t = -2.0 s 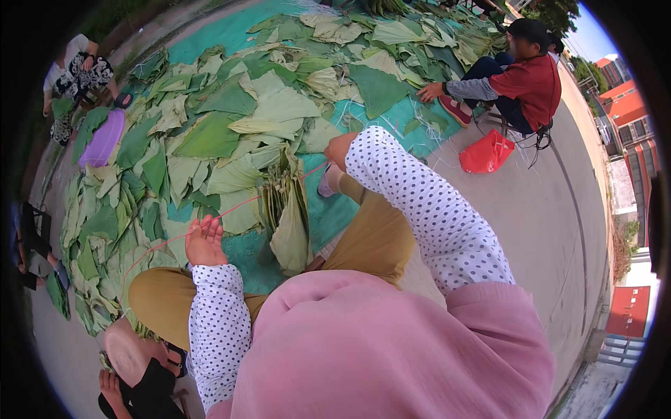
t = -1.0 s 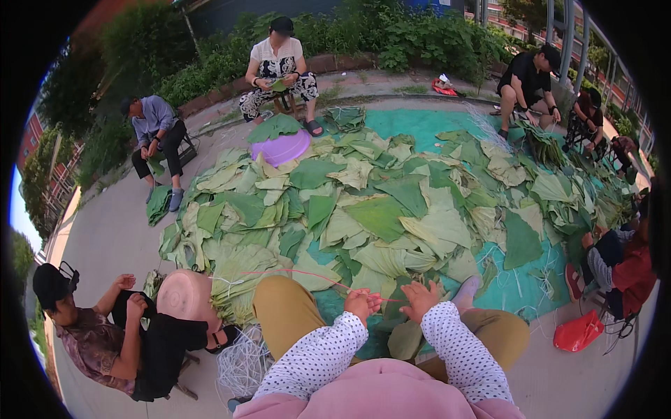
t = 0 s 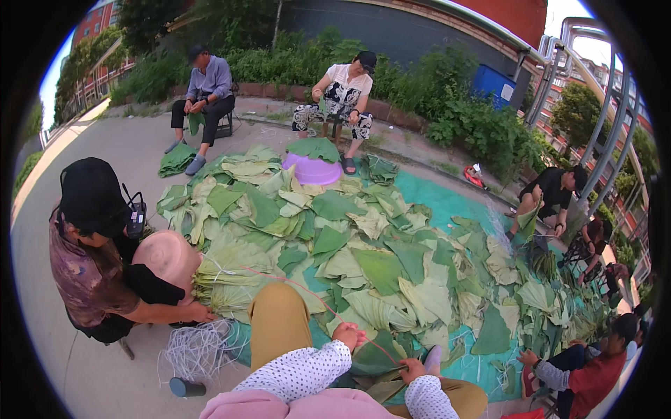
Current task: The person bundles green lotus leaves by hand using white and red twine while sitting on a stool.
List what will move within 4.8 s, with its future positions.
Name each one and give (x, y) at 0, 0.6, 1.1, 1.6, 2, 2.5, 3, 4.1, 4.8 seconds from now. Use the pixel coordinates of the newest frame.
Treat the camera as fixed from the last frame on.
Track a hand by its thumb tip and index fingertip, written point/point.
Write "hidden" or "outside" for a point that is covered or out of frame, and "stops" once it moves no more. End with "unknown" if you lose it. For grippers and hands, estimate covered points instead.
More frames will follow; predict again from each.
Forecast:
red twine: (338, 316) (345, 296) (356, 287) (366, 291) (372, 307) (382, 313) (387, 330) (471, 315) (449, 304)
folded yellow-green lotus leaf: (355, 320) (355, 320) (355, 320) hidden hidden hidden hidden (352, 326) (383, 292)
left hand: (355, 326)/(356, 325) (369, 323)/(373, 323) (350, 273)/(359, 271) (369, 287)/(379, 283) (366, 291)/(374, 287) (378, 293)/(386, 291) (384, 305)/(394, 299) (362, 347)/(366, 338) (382, 278)/(380, 271)
right hand: (399, 372)/(401, 362) (380, 343)/(378, 341) (397, 350)/(393, 350) (388, 331)/(380, 330) (388, 339)/(381, 341) (392, 333)/(383, 329) (395, 342)/(388, 340) (478, 307)/(467, 307) (450, 301)/(439, 304)

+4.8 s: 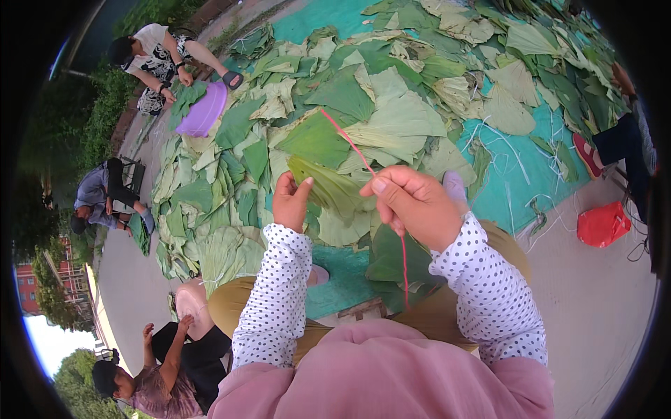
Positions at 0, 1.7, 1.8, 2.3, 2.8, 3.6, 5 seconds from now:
red twine: (383, 186) (345, 231) (336, 229) (294, 217) (296, 223) (435, 146) (354, 208)
folded yellow-green lotus leaf: (330, 189) (327, 237) (318, 232) (346, 232) hidden hidden hidden
folded pale green lotus leaf: (380, 183) (380, 183) (380, 183) (380, 183) (380, 183) (378, 172) (300, 218)
left hand: (310, 181)/(305, 174) (303, 214)/(302, 206) (293, 207)/(293, 201) (216, 209)/(218, 205) (219, 215)/(221, 209) (386, 187)/(383, 171) (299, 224)/(288, 198)
right hand: (378, 184)/(367, 197) (332, 230)/(341, 226) (330, 213)/(334, 192) (376, 247)/(364, 248) (367, 240)/(358, 230) (439, 145)/(419, 136) (351, 208)/(353, 216)

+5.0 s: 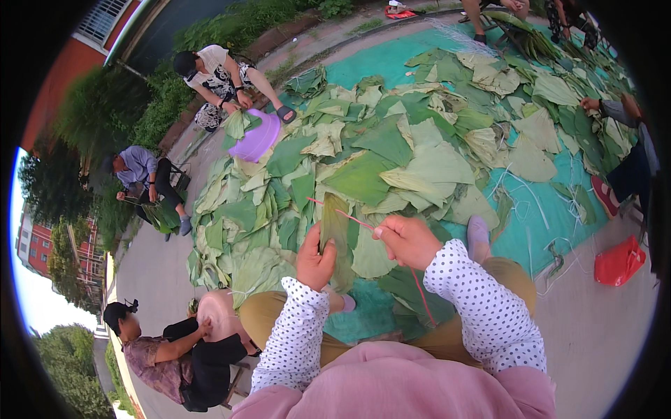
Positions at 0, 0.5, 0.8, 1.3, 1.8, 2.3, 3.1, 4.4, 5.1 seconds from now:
red twine: (383, 233) (355, 248) (353, 250) (326, 255) (396, 193) (415, 202) (358, 211) (327, 256) (326, 259)
folded pale green lotus leaf: (337, 236) (367, 230) (361, 261) (398, 272) hidden hidden hidden hidden hidden
wrinkled pale lotus leaf: hidden hidden hidden (384, 231) (384, 231) (393, 242) (344, 259) (247, 276) (364, 256)
left hand: (333, 244)/(326, 220) (338, 238)/(339, 235) (336, 239)/(335, 238) (268, 240)/(269, 239) (318, 233)/(321, 228) (393, 265)/(390, 248) (322, 266)/(326, 257) (261, 259)/(258, 250) (351, 274)/(346, 254)
right hand: (380, 231)/(381, 240) (362, 244)/(369, 241) (359, 258)/(354, 238) (420, 293)/(418, 288) (392, 221)/(384, 231) (412, 211)/(397, 223) (377, 236)/(370, 245) (371, 264)/(377, 267) (364, 273)/(369, 279)

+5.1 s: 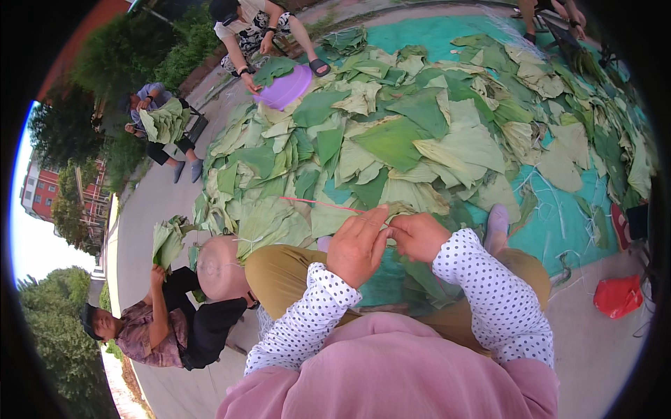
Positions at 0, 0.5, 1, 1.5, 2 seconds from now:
red twine: (356, 211) (354, 223) (371, 229) (360, 220) (354, 217)
wrinkled pale lotus leaf: (396, 214) (395, 238) (403, 259) (431, 273) hidden
left hand: (380, 229)/(379, 208) (380, 235)/(376, 225) (385, 232)/(388, 231) (348, 216)/(352, 215) (349, 214)/(354, 213)
right hand: (391, 232)/(394, 239) (393, 248)/(395, 247) (403, 257)/(395, 245) (449, 288)/(442, 276) (438, 273)/(440, 268)

